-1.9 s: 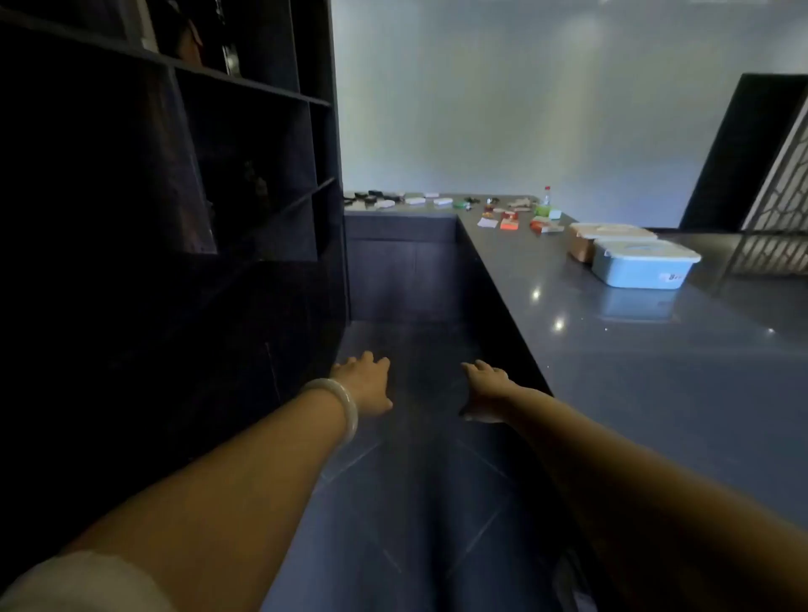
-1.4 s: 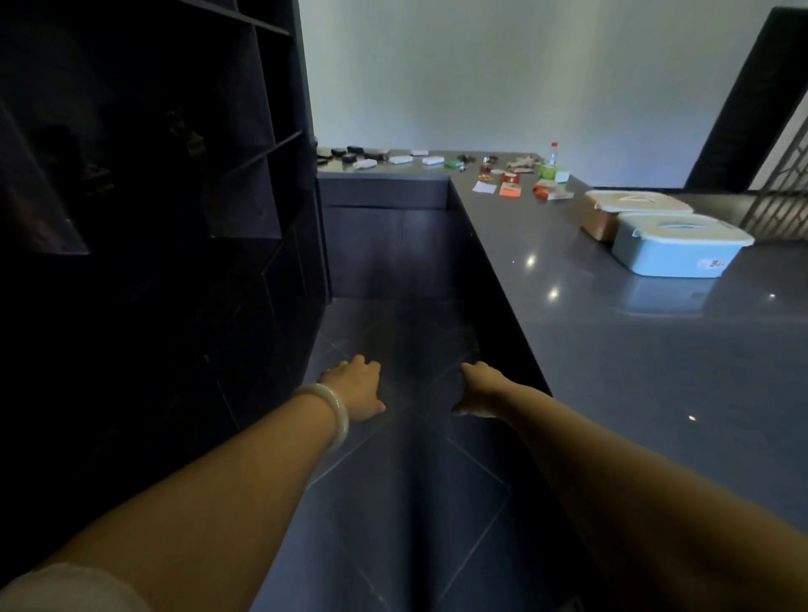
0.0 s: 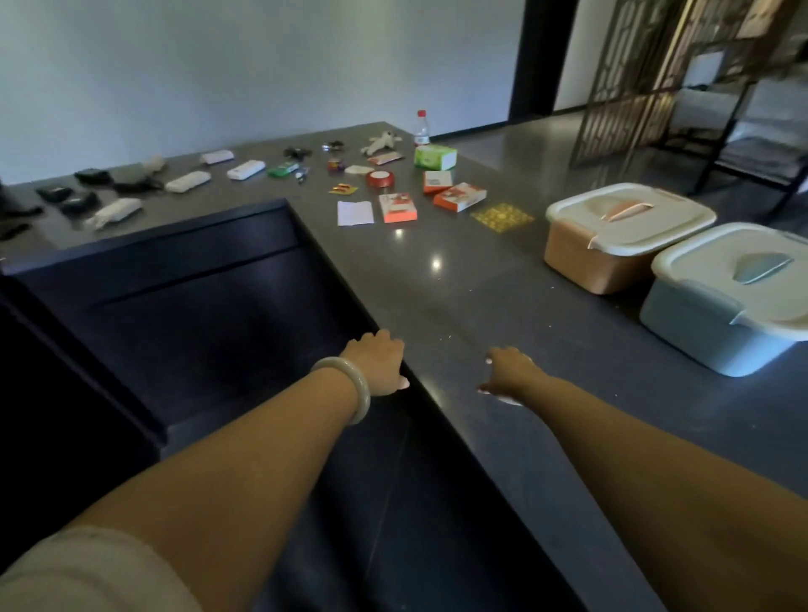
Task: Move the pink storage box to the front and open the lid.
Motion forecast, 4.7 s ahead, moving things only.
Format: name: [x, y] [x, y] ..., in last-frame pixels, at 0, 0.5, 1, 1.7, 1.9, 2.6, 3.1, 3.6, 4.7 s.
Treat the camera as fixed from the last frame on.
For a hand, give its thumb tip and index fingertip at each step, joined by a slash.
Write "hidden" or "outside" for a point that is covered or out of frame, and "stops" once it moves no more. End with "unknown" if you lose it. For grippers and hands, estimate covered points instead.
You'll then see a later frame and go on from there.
pink storage box: [609, 256] [609, 256] [609, 256] [596, 256] [593, 258] [516, 264] [437, 270] [396, 259] [382, 262]
cream lid with pink handle: [630, 216] [630, 216] [630, 216] [626, 216] [623, 217] [539, 223] [453, 230] [405, 222] [384, 218]
left hand: [409, 379]/[397, 348] [454, 293]/[455, 277] [530, 245]/[519, 241] [582, 201]/[572, 213] [577, 202]/[571, 214] [498, 206]/[494, 218] [415, 214]/[415, 225] [372, 207]/[374, 218] [370, 216]/[390, 207]
right hand: [474, 388]/[490, 360] [527, 315]/[548, 319] [596, 260]/[610, 275] [629, 226]/[641, 246] [626, 232]/[649, 242] [541, 245]/[563, 254] [448, 251]/[473, 264] [399, 247]/[421, 252] [334, 236]/[349, 231]

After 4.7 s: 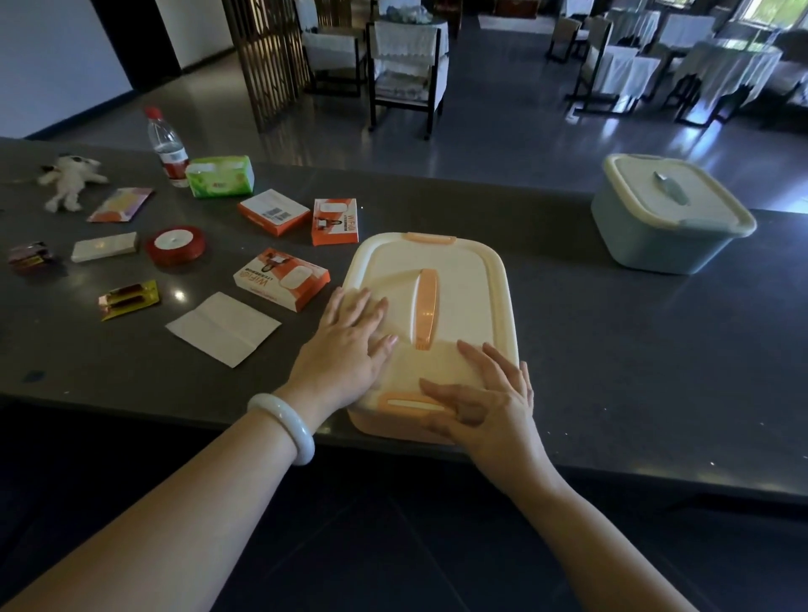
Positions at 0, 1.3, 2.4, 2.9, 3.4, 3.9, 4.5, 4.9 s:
cream lid with pink handle: [428, 322] [428, 322] [428, 322] [428, 322] [427, 323] [481, 295] [656, 362] [610, 372]
left hand: [394, 333]/[385, 296] [409, 316]/[401, 275] [408, 315]/[397, 273] [412, 308]/[400, 277] [375, 310]/[356, 270] [421, 278]/[388, 229] [599, 346]/[553, 303] [560, 368]/[518, 334]
right hand: [424, 415]/[422, 384] [434, 257]/[447, 234] [438, 229]/[448, 242] [458, 302]/[502, 257] [472, 331]/[509, 307] [531, 305]/[575, 277] [699, 373]/[737, 351] [644, 384]/[661, 367]

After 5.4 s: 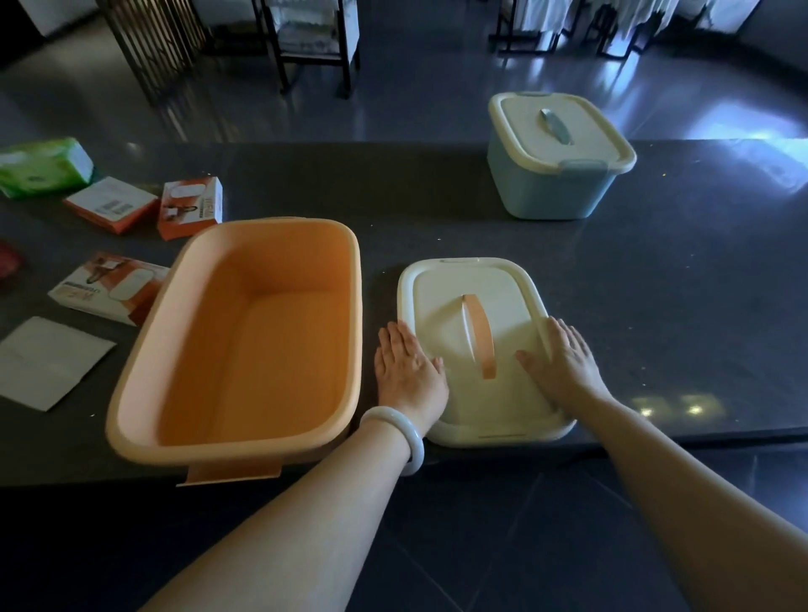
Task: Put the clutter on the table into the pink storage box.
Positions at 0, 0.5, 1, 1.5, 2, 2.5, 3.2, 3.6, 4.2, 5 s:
white paper napkin: [48, 361] [48, 361] [48, 361] [48, 361] [75, 362] [68, 378] outside [33, 234] [253, 292] [257, 296]
orange and white WiFi box: [111, 286] [111, 286] [111, 286] [111, 286] [106, 287] [108, 294] [120, 193] [259, 185] [283, 199] [273, 207]
left hand: [436, 353]/[398, 317] [427, 320]/[422, 304] [82, 359]/[74, 342] [6, 364]/[2, 338] [53, 347]/[18, 307] [29, 356]/[16, 341] outside outside [232, 279]/[233, 257] [238, 289]/[241, 282]
right hand: [520, 349]/[553, 316] [458, 283]/[470, 264] [123, 296]/[131, 267] [43, 329]/[70, 289] [89, 316]/[124, 247] [86, 322]/[133, 257] [97, 230]/[152, 154] [248, 222]/[291, 142] [271, 225]/[312, 153] [264, 237]/[301, 160]

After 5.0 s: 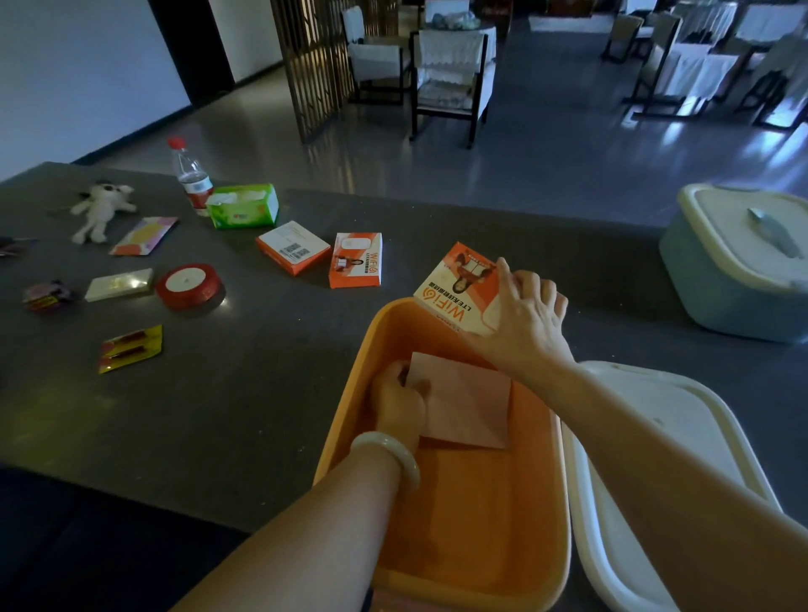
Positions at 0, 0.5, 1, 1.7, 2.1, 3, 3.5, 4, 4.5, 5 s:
white paper napkin: [457, 400] [458, 407] [468, 410] [431, 420] stops
orange and white WiFi box: [467, 295] [460, 296] [461, 295] [460, 296] [459, 296] [447, 399] [447, 398] [446, 397] [444, 396] [448, 406]
left hand: [412, 367]/[418, 362] [447, 395]/[428, 348] [453, 424]/[448, 377] [451, 390]/[443, 357] [399, 373]/[400, 330] [367, 345]/[363, 316] [367, 346]/[363, 317] [367, 344]/[363, 317] [367, 347]/[363, 319] [363, 341]/[358, 325]
right hand: [453, 324]/[505, 253] [445, 327]/[499, 256] [446, 326]/[499, 255] [444, 327]/[498, 257] [442, 330]/[495, 258] [448, 438]/[450, 359] [446, 439]/[449, 358] [444, 433]/[449, 358] [442, 443]/[450, 355] [410, 321]/[420, 301]

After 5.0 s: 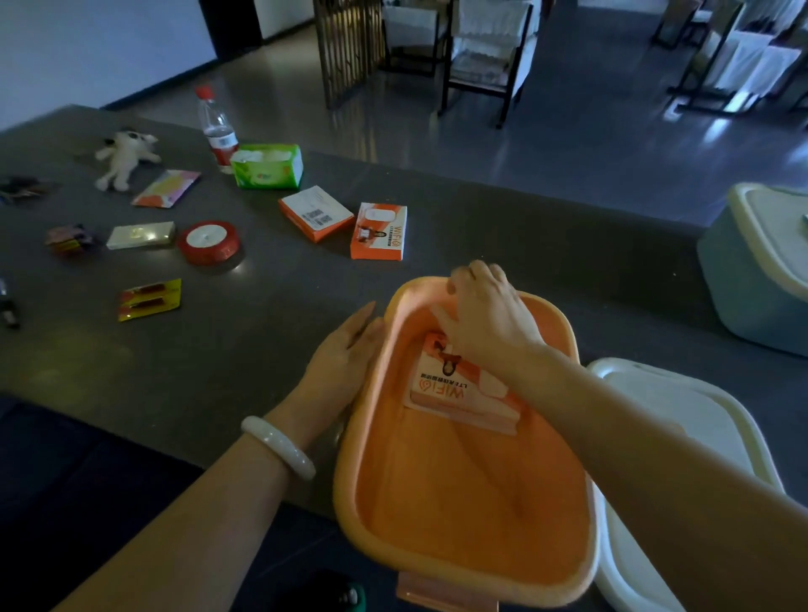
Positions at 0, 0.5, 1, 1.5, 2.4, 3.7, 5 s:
orange and white WiFi box: [379, 231] [379, 231] [368, 208] [372, 219] [374, 218] [471, 356] [457, 364]
orange and white box with QR codes: [316, 212] [316, 212] [305, 201] [301, 219] [298, 249] [400, 262] [427, 272]
left hand: [386, 313]/[381, 296] [310, 282]/[306, 270] [322, 236]/[323, 205] [319, 257]/[324, 224] [295, 273]/[313, 219] [415, 299]/[381, 222] [433, 307]/[416, 232]
right hand: [435, 298]/[447, 278] [348, 271]/[370, 253] [345, 234]/[382, 217] [360, 252]/[382, 215] [358, 233]/[406, 207] [462, 386]/[486, 306] [458, 392]/[465, 322]

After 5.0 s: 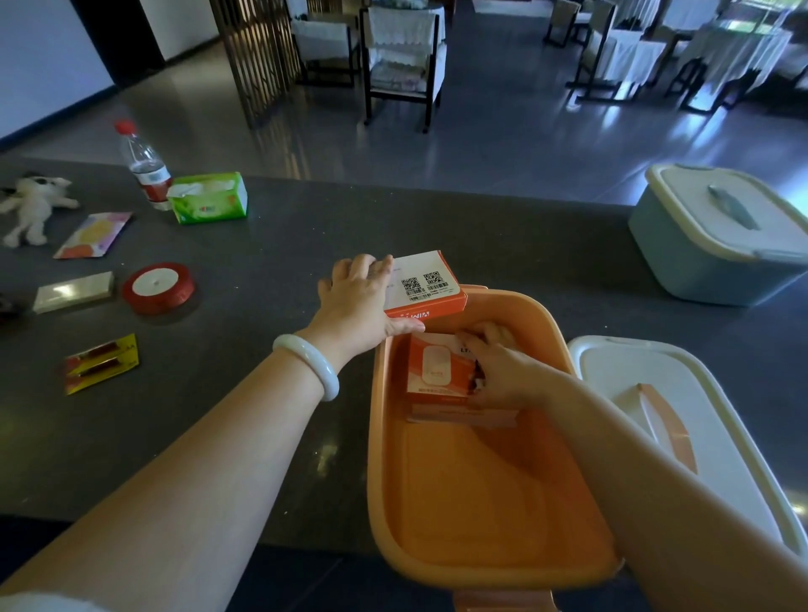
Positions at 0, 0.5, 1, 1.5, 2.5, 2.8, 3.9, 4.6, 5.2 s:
orange and white WiFi box: [454, 371] [481, 399] [481, 399] [481, 399] [481, 399] [481, 399] [481, 399] hidden hidden
orange and white box with QR codes: [412, 286] [409, 285] [465, 338] [469, 356] [472, 352] [471, 344] [471, 344] [471, 344] hidden
left hand: [422, 320]/[391, 248] [420, 319]/[389, 250] [468, 379]/[453, 288] [454, 374]/[460, 314] [445, 358]/[464, 307] [431, 342]/[445, 304] [262, 367]/[229, 353] [138, 314]/[115, 297] [110, 230]/[97, 226]
right hand: [458, 397]/[451, 327] [477, 364]/[474, 303] [522, 313]/[527, 288] [526, 313]/[530, 289] [523, 315]/[530, 289] [520, 318]/[528, 289] [304, 331]/[310, 299] [175, 301]/[193, 274] [153, 222]/[179, 199]

